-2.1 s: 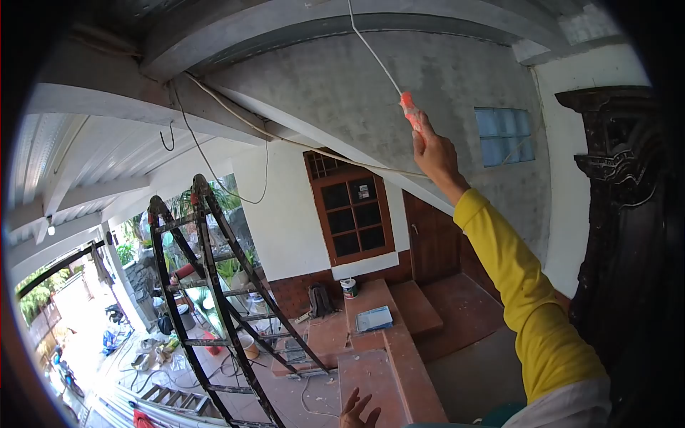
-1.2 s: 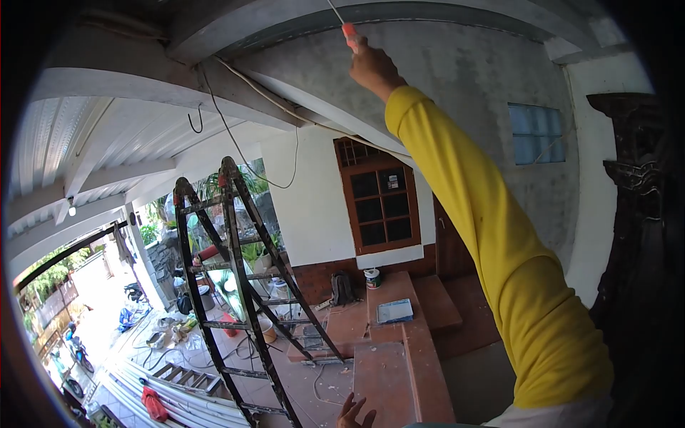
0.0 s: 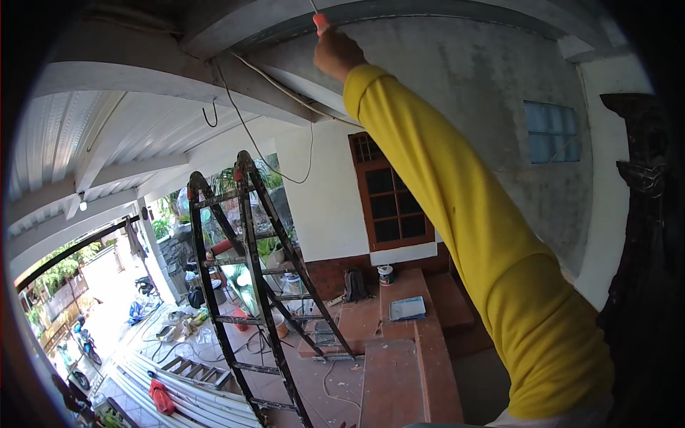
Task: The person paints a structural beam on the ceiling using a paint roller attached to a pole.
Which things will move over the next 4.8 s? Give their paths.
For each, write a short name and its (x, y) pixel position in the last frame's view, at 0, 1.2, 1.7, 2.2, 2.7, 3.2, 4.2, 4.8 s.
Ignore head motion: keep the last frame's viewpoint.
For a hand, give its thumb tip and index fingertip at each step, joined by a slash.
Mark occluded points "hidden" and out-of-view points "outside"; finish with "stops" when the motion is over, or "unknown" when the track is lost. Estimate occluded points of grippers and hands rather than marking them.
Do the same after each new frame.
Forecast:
long paint roller with orange handle: (316, 11) (390, 82) (443, 289) (432, 358) (474, 376) (487, 351) (456, 310) (418, 289)
left hand: outside/(351, 426) outside/(370, 422) (412, 419)/(406, 404) (437, 411)/(438, 405) outside outside (422, 391)/(419, 396) (438, 372)/(438, 379)
right hand: (322, 41)/(333, 29) (424, 174)/(438, 149) (460, 390)/(464, 384) outside (485, 414)/(488, 414) (502, 382)/(510, 381) (475, 322)/(478, 322) (425, 299)/(427, 300)

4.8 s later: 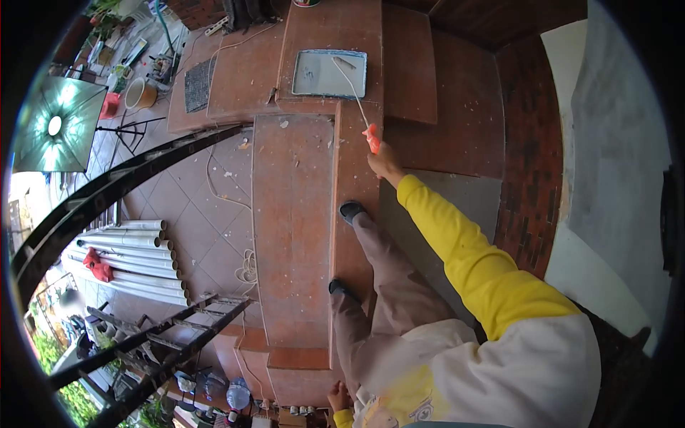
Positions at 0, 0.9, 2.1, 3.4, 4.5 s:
long paint roller with orange handle: (361, 109) (366, 94) (350, 77) (373, 106) (372, 101)
left hand: (342, 383)/(341, 380) (341, 368)/(341, 368) (342, 368)/(339, 367) (337, 355)/(333, 354) (384, 137)/(393, 142)
right hand: (371, 154)/(374, 152) (371, 129)/(376, 124) (356, 101)/(356, 104) (383, 150)/(386, 160) (390, 143)/(391, 154)

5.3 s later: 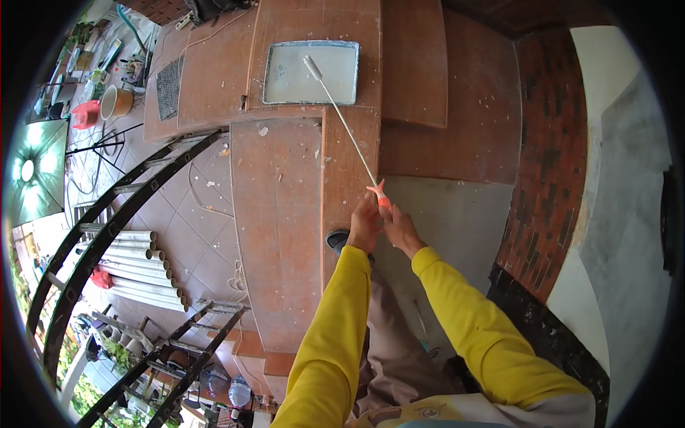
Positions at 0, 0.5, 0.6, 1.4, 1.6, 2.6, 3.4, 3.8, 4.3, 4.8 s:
long paint roller with orange handle: (350, 135) (347, 146) (344, 143) (357, 129) (355, 130) (375, 150) (372, 162) (328, 205) (300, 391) outside
left hand: (371, 197)/(383, 201) (379, 194)/(384, 196) (380, 193)/(383, 196) (364, 185)/(390, 195) (367, 184)/(396, 195) (361, 230)/(363, 232) (349, 297)/(352, 291) (327, 375)/(326, 369) (341, 424)/(341, 421) outside
right hand: (383, 208)/(387, 212) (379, 225)/(376, 204) (378, 218)/(372, 208) (386, 207)/(393, 212) (386, 203)/(393, 209) (398, 213)/(405, 220) (397, 217)/(399, 228) (366, 281)/(372, 280) (344, 395)/(351, 394) (335, 423)/(340, 422)

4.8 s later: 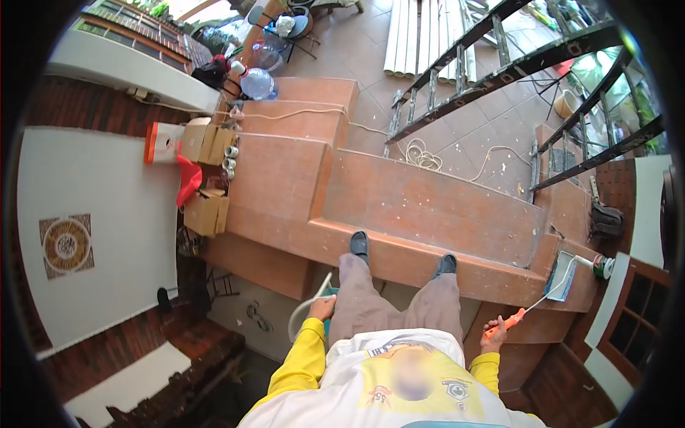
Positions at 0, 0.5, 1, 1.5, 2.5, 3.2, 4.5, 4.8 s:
long paint roller with orange handle: (541, 300) (510, 312) (499, 308) (502, 305) hidden hidden hidden hidden
left hand: (334, 295)/(331, 305) (315, 276)/(309, 274) (282, 204)/(284, 200) (417, 109)/(425, 96) unknown
right hand: (501, 316)/(500, 319) (452, 321)/(451, 326) (417, 309)/(413, 314) (377, 303)/(389, 308) (425, 297)/(447, 302) unknown

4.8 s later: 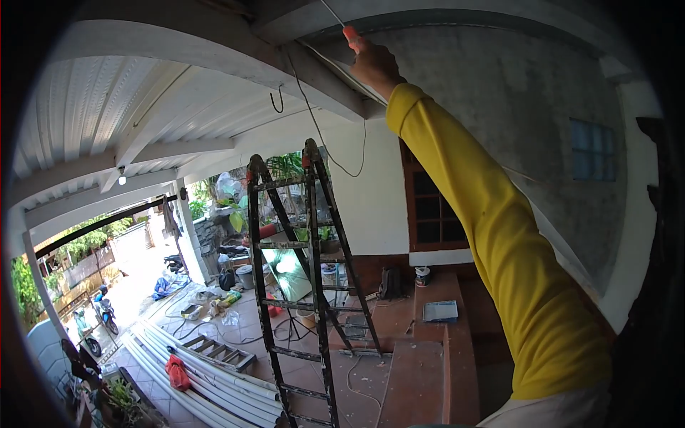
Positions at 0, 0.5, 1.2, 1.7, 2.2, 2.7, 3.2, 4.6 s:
long paint roller with orange handle: (336, 17) (353, 28) (323, 40) (294, 39) (255, 35) (248, 46) (239, 46) (252, 42)
right hand: (360, 60)/(357, 43) (384, 72)/(386, 60) (352, 82)/(354, 70) (305, 77)/(308, 63) (256, 69)/(258, 51) (232, 83)/(255, 66) (231, 78)/(243, 73) (248, 77)/(258, 50)

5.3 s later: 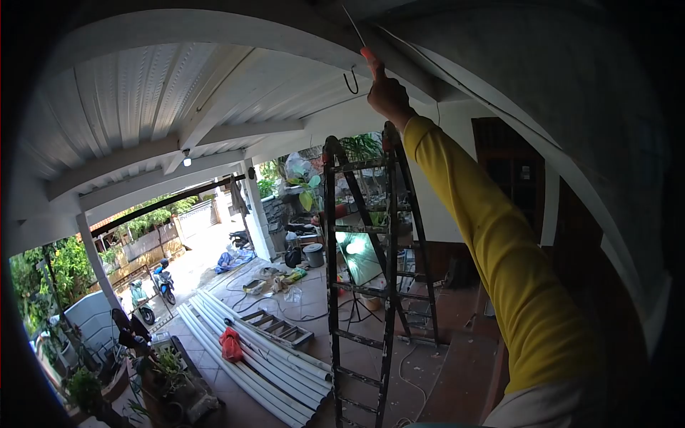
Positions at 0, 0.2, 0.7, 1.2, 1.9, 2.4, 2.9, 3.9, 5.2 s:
long paint roller with orange handle: (360, 36) (360, 31) (365, 44) (400, 35) outside (454, 20) outside outside outside
right hand: (373, 86)/(379, 62) (380, 82)/(383, 56) (388, 96)/(392, 71) (436, 85)/(437, 67) (428, 33)/(419, 14) (487, 84)/(491, 64) (465, 43)/(463, 27) (510, 46)/(507, 31) (480, 28)/(473, 14)

